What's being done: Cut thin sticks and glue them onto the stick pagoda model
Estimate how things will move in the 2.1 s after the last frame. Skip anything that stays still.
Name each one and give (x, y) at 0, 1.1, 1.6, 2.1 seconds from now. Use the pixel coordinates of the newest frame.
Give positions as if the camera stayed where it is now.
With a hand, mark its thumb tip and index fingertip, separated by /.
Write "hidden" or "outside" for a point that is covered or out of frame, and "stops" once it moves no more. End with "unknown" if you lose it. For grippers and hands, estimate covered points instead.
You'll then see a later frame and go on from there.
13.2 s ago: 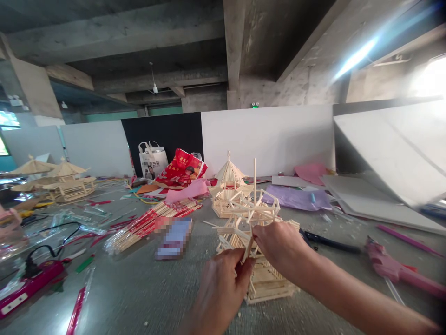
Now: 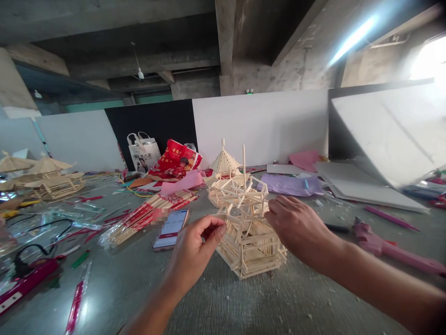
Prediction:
left hand: (225, 227)/(227, 229) (239, 220)/(243, 222) (250, 224)/(254, 231) (258, 218)/(255, 227)

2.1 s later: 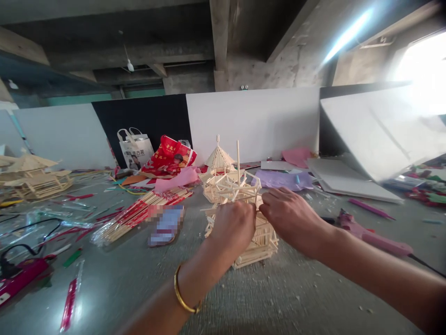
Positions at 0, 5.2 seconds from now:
left hand: (251, 211)/(248, 219) (154, 273)/(158, 274)

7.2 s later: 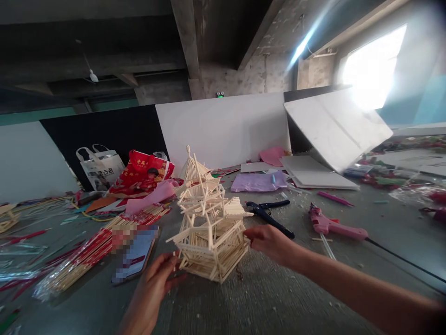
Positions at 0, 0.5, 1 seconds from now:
left hand: (182, 255)/(180, 254) (174, 265)/(170, 259) (198, 255)/(199, 265)
right hand: (249, 244)/(248, 246) (262, 234)/(247, 221) (238, 248)/(225, 240)

